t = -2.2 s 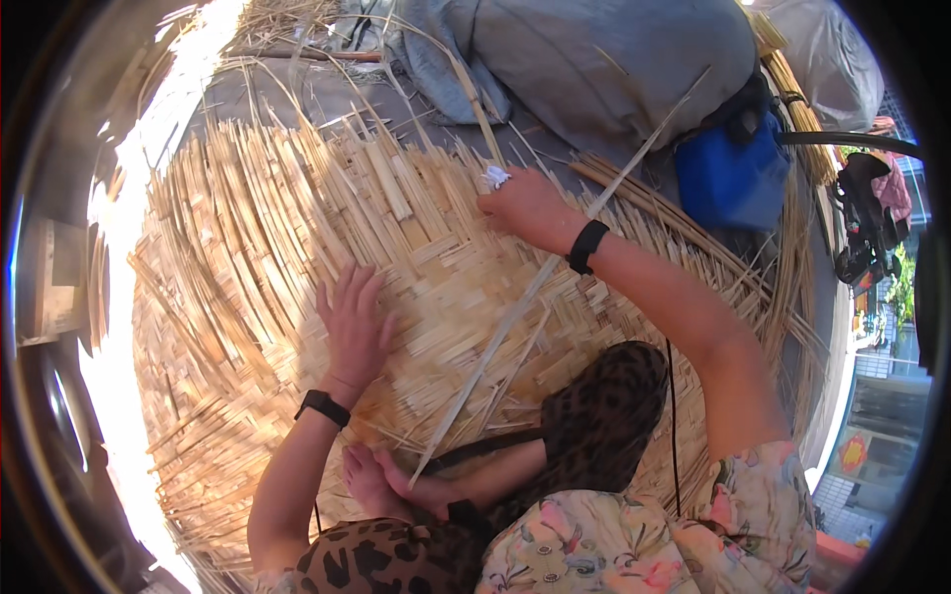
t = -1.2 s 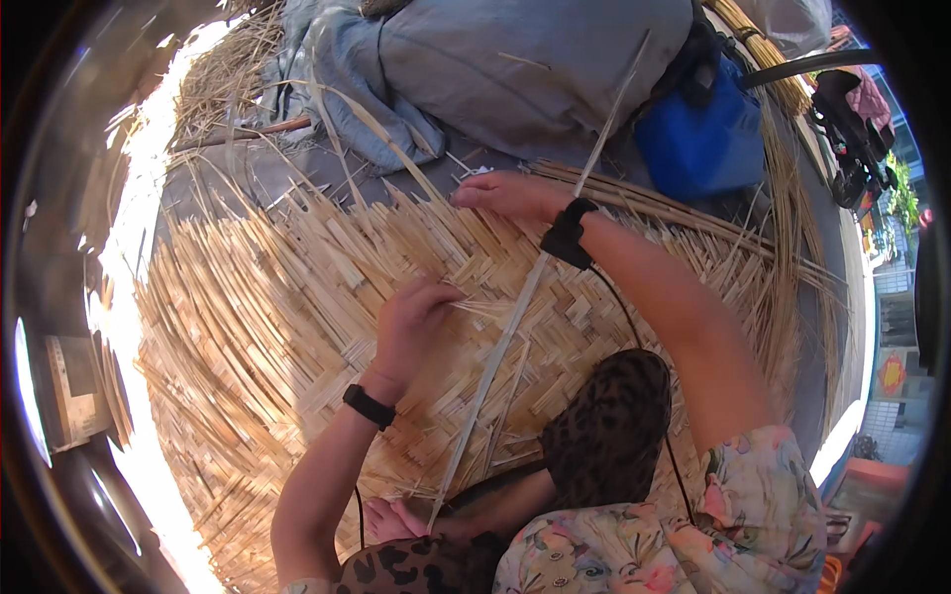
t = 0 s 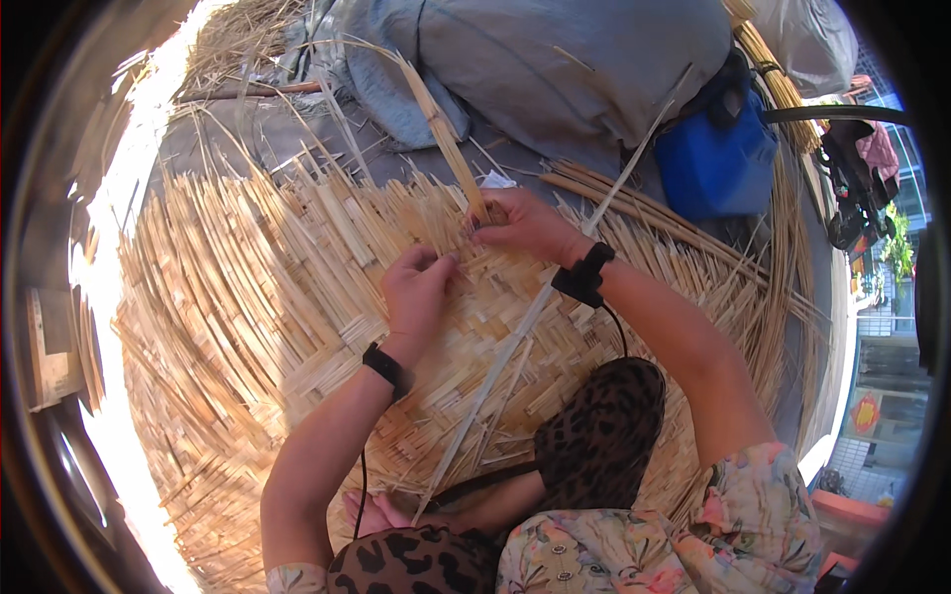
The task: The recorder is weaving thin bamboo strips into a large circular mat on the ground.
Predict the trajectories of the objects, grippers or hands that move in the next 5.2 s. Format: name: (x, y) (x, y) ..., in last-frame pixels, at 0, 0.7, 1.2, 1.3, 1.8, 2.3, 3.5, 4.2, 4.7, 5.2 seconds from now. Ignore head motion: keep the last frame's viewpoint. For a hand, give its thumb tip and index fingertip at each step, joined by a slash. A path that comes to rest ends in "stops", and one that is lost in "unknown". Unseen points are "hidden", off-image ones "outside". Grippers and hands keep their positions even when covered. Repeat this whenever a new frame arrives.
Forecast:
long pale bamboo strip: (533, 312) (533, 312) (533, 312) (533, 312) (533, 312) (533, 312) (533, 312) (555, 356) (375, 391) (356, 388)
bunch of golden bamboo strips: (446, 141) (425, 129) (440, 134) (439, 135) (437, 138) (423, 139) (435, 170) hidden hidden hidden
left hand: (449, 256)/(448, 258) (441, 289)/(443, 261) (414, 223)/(407, 222) (431, 226)/(429, 220) (448, 246)/(443, 233) (456, 238)/(453, 230) (501, 335)/(484, 274) (492, 437)/(484, 434) (300, 300)/(298, 295) (303, 319)/(303, 312)
right hand: (473, 238)/(464, 219) (460, 214)/(465, 200) (462, 216)/(469, 194) (463, 217)/(471, 196) (463, 220)/(470, 191) (471, 234)/(452, 211) (463, 215)/(494, 193) (504, 367)/(492, 346) (389, 370)/(355, 348) (402, 403)/(384, 372)

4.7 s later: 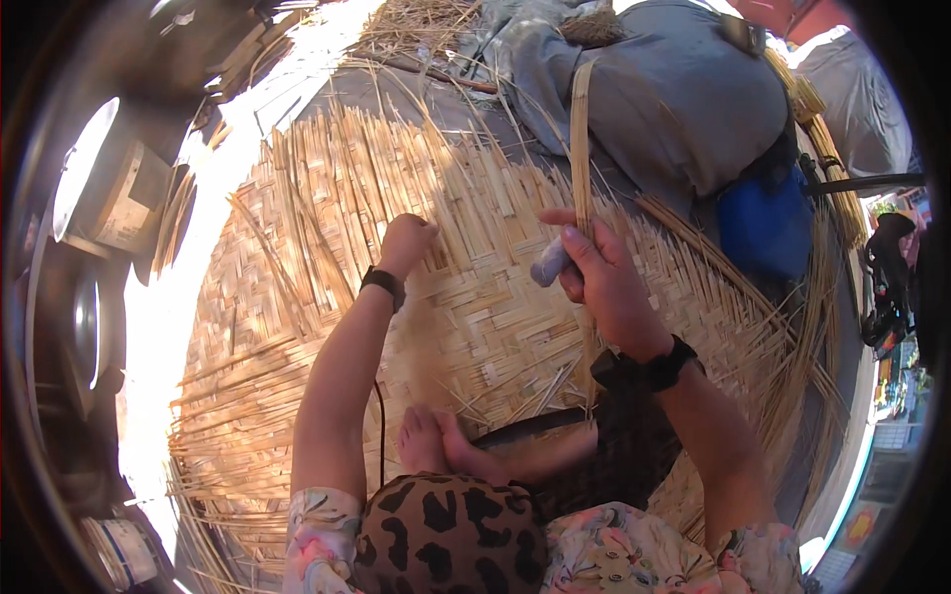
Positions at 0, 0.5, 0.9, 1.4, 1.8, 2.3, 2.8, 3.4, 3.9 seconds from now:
long pale bamboo strip: (582, 208) (509, 271) (451, 249) (427, 273) (378, 292) stops
left hand: (434, 233)/(429, 232) (437, 244)/(436, 242) (439, 246)/(436, 221) (384, 302)/(382, 299) (470, 225)/(457, 230) (447, 228)/(451, 233) (462, 226)/(465, 233) (495, 267)/(502, 239) (515, 260)/(526, 249)
right hand: (570, 225)/(543, 216) (525, 302)/(515, 279) (453, 245)/(448, 239) (486, 249)/(481, 238) (503, 201)/(484, 190) (464, 202)/(466, 206) (479, 250)/(472, 227) (554, 230)/(558, 227) (524, 198)/(521, 194)

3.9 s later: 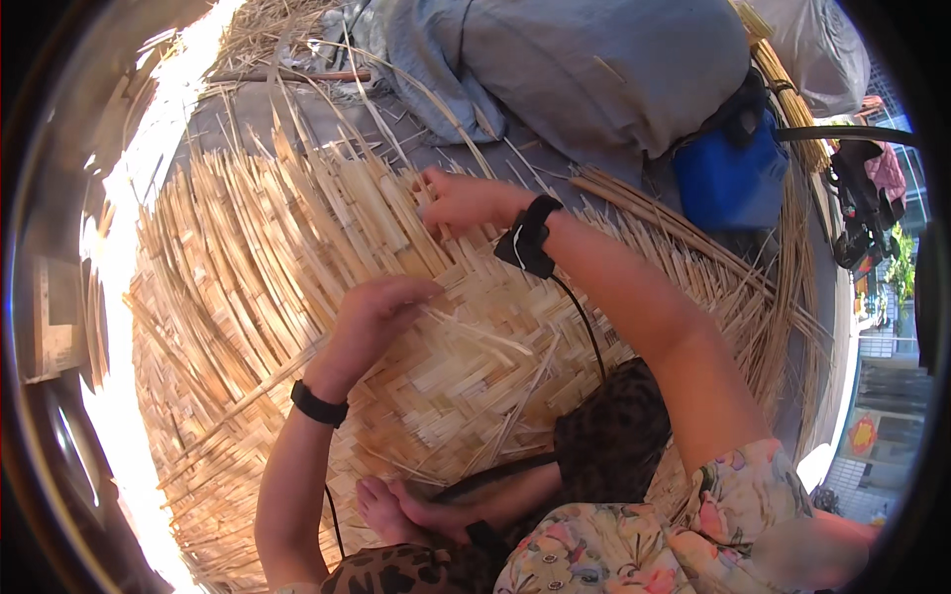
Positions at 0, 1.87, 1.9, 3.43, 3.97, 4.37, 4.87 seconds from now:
left hand: (420, 311)/(431, 296) (439, 286)/(451, 246) (468, 270)/(482, 234) (247, 381)/(249, 362) (236, 331)/(231, 315) (232, 318)/(264, 332) (248, 397)/(241, 386)
right hand: (422, 215)/(419, 207) (506, 237)/(513, 232) (508, 238)/(516, 233) (311, 363)/(301, 361) (298, 372)/(299, 358) (275, 330)/(273, 317) (281, 347)/(273, 338)

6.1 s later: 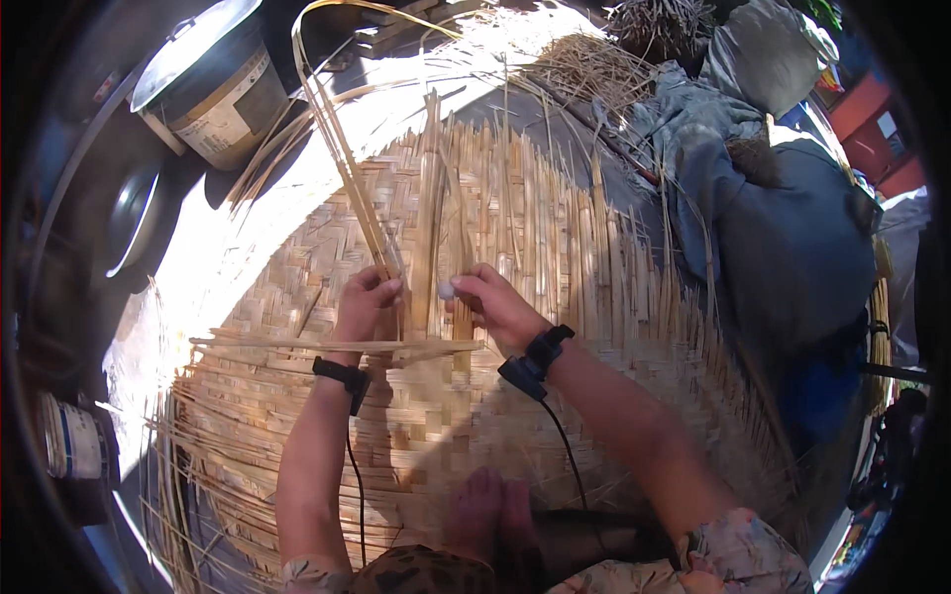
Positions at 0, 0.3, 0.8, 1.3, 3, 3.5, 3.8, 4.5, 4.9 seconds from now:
dark-bladed knife: (591, 518) (591, 518) (591, 518) (591, 518) (591, 518) (591, 518) (554, 493) (553, 489) (610, 486)
short thin bamboo piece: hidden hidden hidden hidden hidden (562, 451) (551, 448) (511, 367) (442, 349)
left hand: (394, 281)/(396, 270) (409, 288)/(405, 272) (435, 316)/(437, 310) (439, 323)/(440, 303) (531, 430)/(530, 413) (560, 449)/(559, 438) (527, 459)/(526, 448) (484, 427)/(485, 414) (439, 424)/(437, 408)
right hand: (459, 273)/(455, 276) (506, 246)/(467, 231) (467, 353)/(458, 332) (465, 350)/(472, 346) outside/(657, 584) (607, 552)/(606, 534) (556, 484)/(557, 474) (577, 486)/(577, 479) (646, 477)/(642, 468)

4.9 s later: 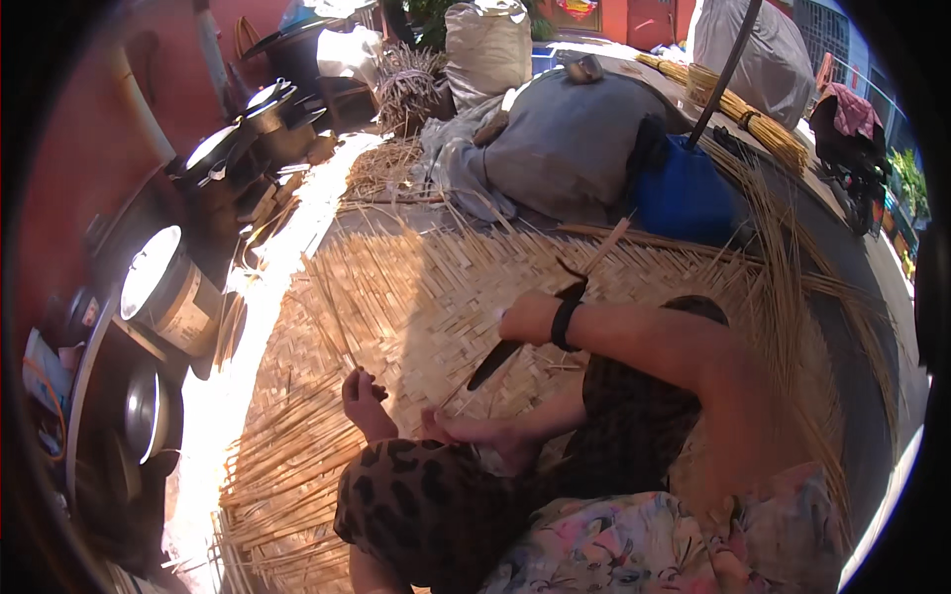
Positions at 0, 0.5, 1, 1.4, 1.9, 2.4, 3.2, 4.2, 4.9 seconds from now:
dark-bladed knife: (502, 353) (708, 277) (674, 295) (556, 323) (555, 348) (571, 330) (547, 269) (530, 238) (469, 383)
short thin bamboo piece: (337, 327) (416, 285) hidden hidden hidden hidden hidden hidden hidden
split bamboo strip: hidden hidden hidden hidden hidden (494, 212) (494, 212) (371, 209) hidden
left hand: (363, 374)/(360, 369) (403, 327)/(397, 303) (392, 394)/(371, 374) (480, 401)/(462, 396) (478, 413)/(478, 418) (465, 428)/(459, 426) (485, 199)/(487, 208) (349, 247)/(346, 247) (397, 357)/(360, 366)
right hand: (523, 331)/(518, 330) (744, 294)/(734, 277) (698, 318)/(686, 293) (578, 339)/(562, 320) (577, 348)/(570, 338) (548, 358)/(547, 352) (589, 270)/(567, 265) (562, 239)/(542, 232) (504, 353)/(483, 361)

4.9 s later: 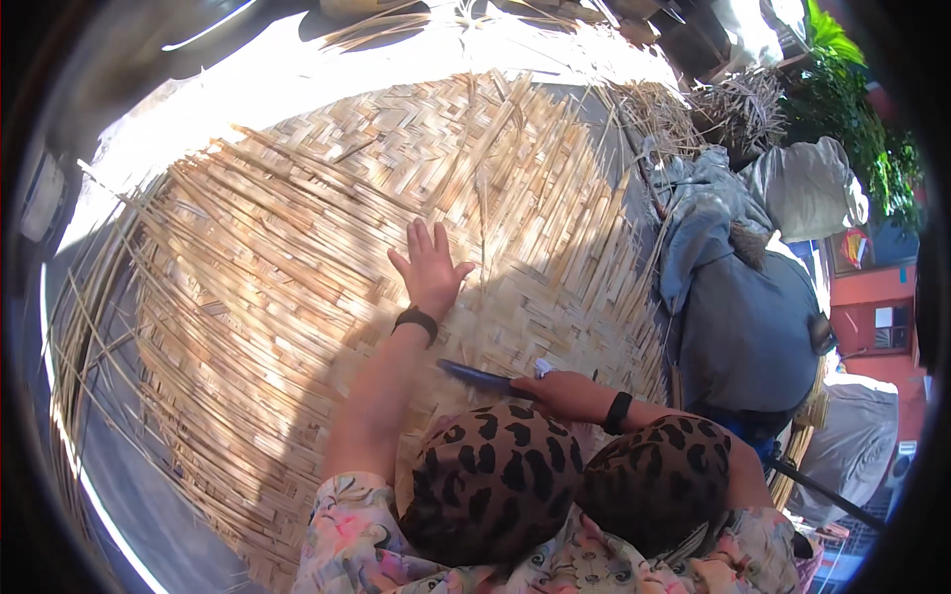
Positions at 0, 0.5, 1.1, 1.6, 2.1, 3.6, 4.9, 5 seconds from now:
dark-bladed knife: (487, 380) (469, 388) (468, 374) (468, 363) (468, 363) (468, 363) hidden hidden
long curved bamboo strips: hidden hidden (520, 194) (640, 132) (546, 134) hidden hidden hidden
left hand: (470, 265)/(436, 224) (459, 276)/(437, 234) (456, 298)/(431, 251) (450, 299)/(425, 251) (440, 366)/(449, 343) (309, 360)/(304, 366) outside outside
right hand: (538, 405)/(518, 381) (496, 356)/(490, 349) (565, 139)/(547, 144) (675, 128)/(666, 118) (444, 190)/(432, 177) (407, 332)/(388, 336) (419, 437)/(419, 438) (420, 437)/(420, 437)

